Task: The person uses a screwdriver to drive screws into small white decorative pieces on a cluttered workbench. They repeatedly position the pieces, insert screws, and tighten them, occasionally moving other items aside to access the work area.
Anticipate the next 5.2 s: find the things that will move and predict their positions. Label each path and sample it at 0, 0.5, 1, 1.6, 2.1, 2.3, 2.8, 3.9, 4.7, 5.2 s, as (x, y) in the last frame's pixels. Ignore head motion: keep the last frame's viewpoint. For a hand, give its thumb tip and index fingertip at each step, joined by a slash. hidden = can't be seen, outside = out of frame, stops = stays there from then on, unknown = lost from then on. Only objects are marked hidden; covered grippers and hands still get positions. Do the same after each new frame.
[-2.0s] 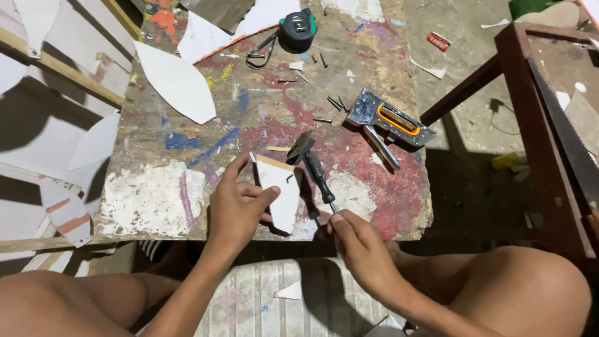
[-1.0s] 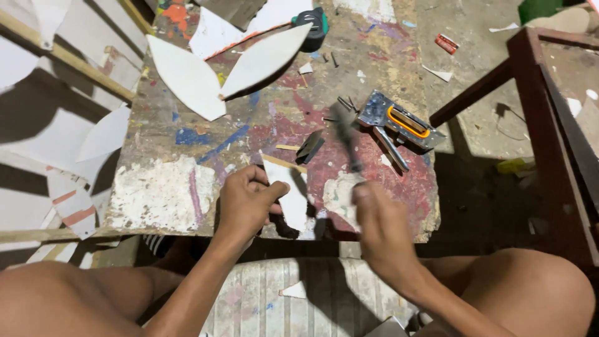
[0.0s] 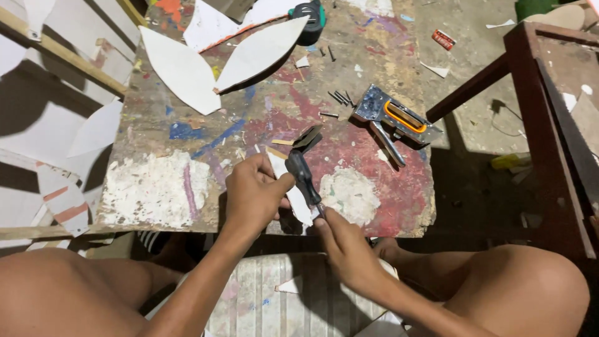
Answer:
black-handled screwdriver: (308, 189) (355, 160) (334, 172) (359, 163) (342, 180) (425, 155) (364, 179) hidden hidden (403, 184)
angular white piece with screws: (291, 185) (296, 185) (295, 182) (296, 184) (303, 188) (304, 183) (305, 187) (314, 194) stops
left hand: (292, 177)/(276, 182) (290, 175)/(276, 181) (292, 176)/(277, 182) (294, 179)/(279, 185) (298, 180)/(286, 184) (300, 181)/(285, 185) (298, 182)/(296, 180) (305, 189)/(299, 187) (308, 184)/(300, 185) (307, 184)/(304, 179)
right hand: (321, 219)/(321, 232) (349, 193)/(343, 216) (342, 204)/(339, 228) (349, 206)/(337, 223) (335, 217)/(335, 236) (361, 204)/(345, 218) (338, 218)/(326, 234) (371, 214)/(359, 233) (354, 229)/(347, 237) (356, 220)/(349, 245)

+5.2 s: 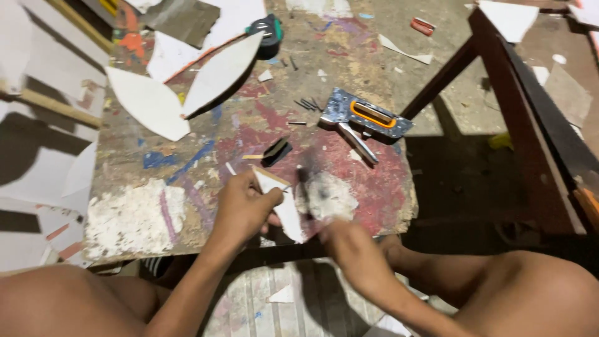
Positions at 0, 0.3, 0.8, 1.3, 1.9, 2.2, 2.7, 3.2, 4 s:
black-handled screwdriver: (314, 192) (303, 198) (305, 186) (294, 196) (281, 215) stops
angular white piece with screws: (284, 204) (281, 204) (282, 200) (165, 181) (67, 196) (91, 201) stops
long white leaf-shaped piece: (223, 73) (223, 73) (223, 73) (223, 73) (223, 73) (228, 68) (216, 163) (223, 198) (248, 195)
small folded dark sandpaper: (276, 152) (276, 152) (276, 152) (276, 152) (276, 152) (276, 152) (270, 154) (264, 156) (263, 178)
left hand: (278, 195)/(276, 190) (278, 197)/(275, 196) (289, 199)/(286, 199) (189, 181)/(175, 185) (189, 161)/(149, 181) (216, 107)/(198, 84) (185, 168)/(175, 165) (222, 239)/(219, 224) (229, 245)/(241, 214)
right hand: (331, 223)/(327, 249) (317, 232)/(328, 256) (340, 216)/(344, 229) (372, 200)/(380, 209) (365, 196)/(370, 197) (314, 190)/(307, 173) (281, 168)/(264, 153) (257, 155)/(267, 160) (255, 179)/(268, 186)

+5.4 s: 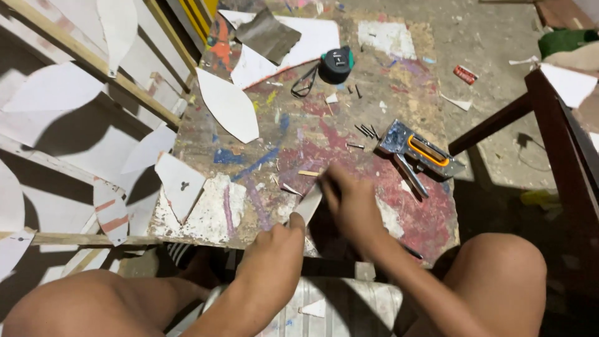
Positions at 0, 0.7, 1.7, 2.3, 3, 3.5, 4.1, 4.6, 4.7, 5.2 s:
long white leaf-shaped piece: (308, 204) (311, 209) (315, 208) (272, 184) (271, 180) (271, 180) (271, 180) (300, 170) (296, 178) (288, 186)
small folded dark sandpaper: (328, 185) (326, 186) (318, 188) (307, 194) stops
grey-brown sandpaper sheet: (268, 36) (268, 36) (268, 36) (268, 36) (273, 96) (244, 89) (254, 85) stops
black and teal tape measure: (336, 65) (336, 65) (336, 65) (336, 65) (336, 65) (336, 65) (326, 192) (332, 190) stops
large white offcut with orange edge: (292, 52) (292, 52) (292, 52) (292, 52) (292, 52) (305, 51) outside outside outside hidden
left hand: (279, 251)/(292, 223) (293, 245)/(290, 225) (314, 245)/(298, 236) (254, 205)/(242, 178) (248, 69)/(244, 64) (221, 85)/(213, 78) (323, 156)/(322, 139) (313, 175)/(284, 150) (299, 168)/(281, 155) (289, 207)/(283, 173)
right hand: (321, 184)/(329, 194) (323, 189)/(329, 197) (323, 187)/(332, 185) (252, 147)/(269, 139) (267, 127)/(284, 97) (306, 112)/(315, 72) (452, 111)/(449, 87) (593, 201)/(593, 203) (486, 202)/(498, 215) (349, 210)/(353, 170)

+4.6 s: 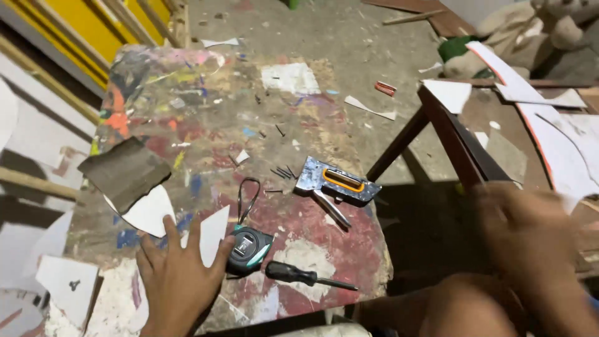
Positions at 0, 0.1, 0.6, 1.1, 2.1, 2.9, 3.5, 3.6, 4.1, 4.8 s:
long white leaf-shaped piece: (208, 242) (211, 248) (202, 259) (193, 297) (250, 328) (265, 283) (256, 293) (257, 294) (259, 298) outside
small folded dark sandpaper: (221, 264) (221, 264) (221, 264) (221, 264) (285, 248) (319, 231) (297, 254) (294, 264) (298, 259) (406, 238)
black and teal tape measure: (247, 251) (247, 251) (247, 251) (235, 221) (219, 222) stops
left hand: (226, 241)/(196, 219) (215, 235)/(197, 223) (215, 277)/(201, 242) (201, 274)/(198, 237) (259, 320)/(251, 274) (299, 275)/(279, 288) (292, 278)/(279, 274) (294, 278)/(279, 274) (298, 282)/(278, 276) (220, 277)/(230, 313)
right hand: (486, 201)/(488, 201) (391, 230)/(405, 240) (269, 269)/(267, 226) (249, 219)/(249, 204) (290, 260)/(287, 247) (326, 238)/(317, 229) (306, 258)/(294, 241) (302, 264)/(289, 245) (308, 260)/(292, 235) (404, 228)/(399, 231)

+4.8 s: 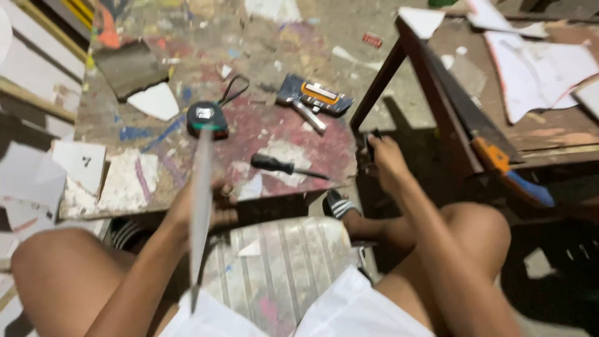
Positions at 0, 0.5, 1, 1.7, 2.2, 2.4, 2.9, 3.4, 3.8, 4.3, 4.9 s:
long white leaf-shaped piece: (200, 211) (188, 219) (141, 243) hidden hidden hidden (216, 210) (298, 173) (234, 169) (208, 169) (208, 169)
white leaf-shaped piece with blunt end: (155, 101) (155, 101) (155, 101) (155, 101) (155, 101) (155, 101) (155, 101) (155, 101) (155, 101) (147, 105) (99, 89)
small folded dark sandpaper: (370, 148) (397, 147) (435, 148) (390, 189) (381, 195) (381, 190) (402, 174) (372, 201) (365, 208) (351, 202) (352, 204)
left hand: (207, 163)/(217, 191) (185, 190)/(196, 201) (151, 218)/(166, 228) (245, 221)/(254, 230) (302, 231)/(305, 239) (319, 231)/(321, 239) (223, 202)/(201, 191) (289, 149)/(285, 144) (219, 151)/(213, 147) (172, 109)/(115, 109) (107, 124)/(93, 113)
right hand: (368, 140)/(365, 146) (399, 141)/(385, 149) (434, 140)/(428, 142) (389, 185)/(389, 191) (384, 194)/(378, 198) (386, 187)/(379, 190) (405, 177)/(392, 169) (379, 206)/(367, 202) (372, 211)/(363, 211) (355, 205)/(352, 207) (354, 205)/(348, 205)

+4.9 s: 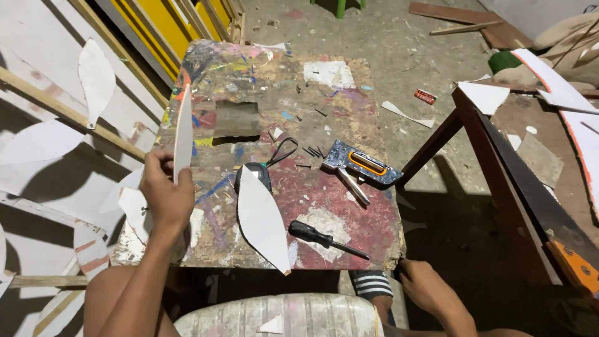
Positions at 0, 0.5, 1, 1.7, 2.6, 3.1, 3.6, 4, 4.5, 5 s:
long white leaf-shaped piece: (262, 220) (262, 220) (263, 215) (276, 267) (262, 281) (266, 266) (266, 271) (266, 273) (270, 268) (273, 266)
white leaf-shaped piece with blunt end: (183, 136) (212, 179) (197, 185) stops
small folded dark sandpaper: (400, 272) (400, 274) (379, 283) (341, 257) (285, 241) (253, 270) (277, 243) (287, 239) hidden hidden
left hand: (184, 167)/(175, 158) (193, 195)/(199, 186) (271, 222)/(230, 193) (270, 270)/(266, 251) (261, 301)/(275, 261) (253, 291)/(264, 260) (257, 289)/(268, 256) (258, 288)/(268, 259) (255, 293)/(266, 264) (260, 295)/(266, 267)
right hand: (403, 274)/(395, 272) (403, 275)/(398, 275) (370, 292)/(379, 290) (341, 270)/(335, 251) (297, 256)/(285, 243) (268, 293)/(261, 275) (290, 256)/(277, 238) (297, 254)/(287, 239) (263, 283)/(263, 253) (288, 272)/(277, 254)

